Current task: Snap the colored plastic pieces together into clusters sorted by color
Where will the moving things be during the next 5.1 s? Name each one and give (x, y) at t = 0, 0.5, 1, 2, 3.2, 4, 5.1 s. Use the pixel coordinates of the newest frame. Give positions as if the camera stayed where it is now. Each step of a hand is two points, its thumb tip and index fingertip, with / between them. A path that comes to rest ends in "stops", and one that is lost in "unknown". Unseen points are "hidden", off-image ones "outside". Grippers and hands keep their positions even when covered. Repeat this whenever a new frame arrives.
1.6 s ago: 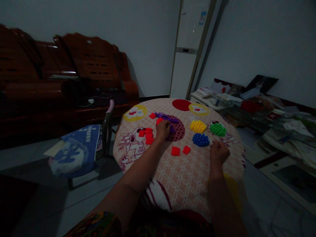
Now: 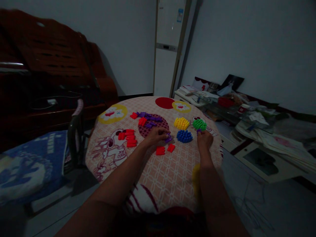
purple plastic piece: (168, 139) (171, 136) (173, 137) (204, 132) (200, 134) stops
purple plastic piece: hidden hidden hidden (149, 139) (148, 135) (175, 138) (202, 133)
left hand: (170, 137)/(170, 134) (171, 136)/(171, 133) (174, 138)/(172, 134) (175, 137)/(175, 134) (150, 140)/(150, 138) (177, 137)/(171, 136) (173, 134)/(171, 132)
right hand: (199, 133)/(199, 134) (189, 132)/(187, 133) (176, 137)/(176, 139) (205, 133)/(205, 131) (207, 134)/(205, 135) (174, 140)/(173, 136) (203, 132)/(203, 135)

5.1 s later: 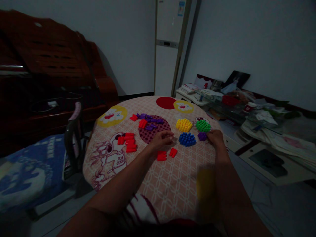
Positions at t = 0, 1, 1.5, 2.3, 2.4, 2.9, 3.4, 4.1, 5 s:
purple plastic piece: hidden hidden (185, 127) (215, 125) (215, 130) (207, 134) (207, 137) hidden hidden
purple plastic piece: hidden hidden (152, 126) (152, 126) (152, 126) (152, 126) (152, 124) (192, 130) (205, 136)
left hand: (175, 138)/(172, 135) (160, 124)/(161, 119) (185, 131)/(186, 119) (180, 123)/(182, 117) (176, 120)/(178, 116) (155, 113)/(155, 110) (151, 125)/(154, 124) (190, 131)/(191, 130) (146, 124)/(148, 122)
right hand: (207, 134)/(206, 137) (208, 131)/(206, 137) (212, 125)/(208, 129) (211, 129)/(213, 123) (212, 133)/(214, 128) (206, 139)/(207, 134) (211, 129)/(213, 128) (195, 132)/(193, 130) (207, 140)/(208, 141)

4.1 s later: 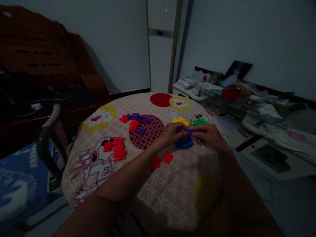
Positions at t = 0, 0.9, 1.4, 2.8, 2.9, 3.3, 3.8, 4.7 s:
purple plastic piece: (189, 132) (205, 137) (205, 138) hidden hidden hidden hidden hidden
purple plastic piece: (141, 131) (141, 131) (144, 130) (214, 138) (214, 140) (209, 139) stops
purple plastic piece: hidden hidden hidden hidden hidden hidden (140, 119) (156, 128)
purple plastic piece: (147, 120) (147, 120) (147, 120) (147, 120) (147, 120) (147, 120) (147, 120) (157, 126)
red plastic piece: (134, 125) (134, 125) (134, 125) (134, 125) (134, 125) (134, 125) (134, 125) (139, 140)
left hand: (187, 134)/(188, 132) (138, 126)/(141, 124) (144, 133)/(145, 131) (176, 122)/(177, 120) (176, 121)/(176, 120) (174, 121)/(174, 120) (134, 110)/(135, 106) (152, 130)/(154, 130)
right hand: (193, 134)/(191, 132) (207, 141)/(208, 142) (206, 129)/(208, 132) (214, 136)/(216, 137) (215, 138)/(215, 139) (213, 141)/(211, 139) unknown

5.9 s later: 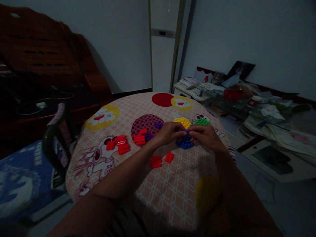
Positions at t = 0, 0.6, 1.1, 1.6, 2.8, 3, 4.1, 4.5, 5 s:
purple plastic piece: (187, 132) (211, 133) (211, 136) (211, 136) hidden hidden hidden hidden hidden
purple plastic piece: (159, 125) (159, 125) (159, 125) (161, 125) (201, 122) (216, 134) (211, 136) (211, 136) hidden
purple plastic piece: hidden (156, 138) (156, 138) (156, 138) (156, 138) (156, 138) (161, 125) (168, 130) (186, 133)
left hand: (186, 133)/(185, 134) (173, 121)/(174, 121) (162, 116)/(163, 115) (158, 126)/(160, 124) (181, 125)/(181, 126) (174, 119)/(175, 120) (160, 125)/(164, 122) (167, 132)/(170, 128) (186, 139)/(189, 133)
right hand: (190, 132)/(188, 134) (213, 130)/(212, 132) (213, 130)/(211, 134) unknown

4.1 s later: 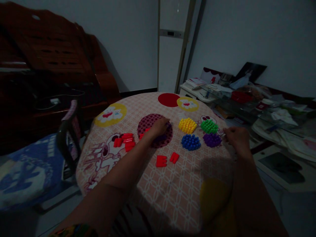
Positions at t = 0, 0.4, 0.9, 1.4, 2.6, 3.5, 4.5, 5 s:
purple plastic piece: (167, 125) (174, 130) (192, 134) (223, 139) (219, 142) hidden hidden hidden
purple plastic piece: (159, 138) (159, 138) (159, 138) hidden (160, 137) (189, 129) (217, 143) (215, 145)
purple plastic piece: hidden hidden (156, 139) hidden (155, 138) (185, 123) (182, 118) (186, 123)
left hand: (166, 125)/(170, 122) (173, 132)/(176, 128) (192, 140)/(196, 134) (190, 132)/(194, 126) (161, 133)/(162, 133) (189, 128)/(187, 122) (184, 119)/(182, 114) (187, 125)/(185, 120)

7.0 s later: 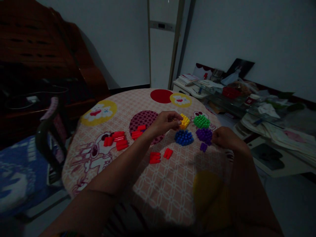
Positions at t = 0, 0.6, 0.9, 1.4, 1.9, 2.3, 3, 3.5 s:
purple plastic piece: (203, 147) (203, 143) (204, 138) (204, 139) stops
purple plastic piece: (146, 132) (146, 132) (146, 132) (146, 132) (146, 131) (174, 134) (216, 132) (216, 142)
left hand: (182, 124)/(182, 121) (182, 123)/(182, 121) (181, 124)/(182, 122) (152, 112)/(153, 110) (146, 133)/(149, 132) (172, 129)/(175, 129) (183, 130)/(184, 129) (182, 130)/(183, 129)
right hand: (214, 142)/(214, 144) (205, 145)/(203, 142) (207, 142)/(206, 141) (207, 138)/(207, 138) (206, 128)/(207, 131) (192, 130)/(192, 131) (215, 127)/(219, 132) (216, 140)/(217, 140)

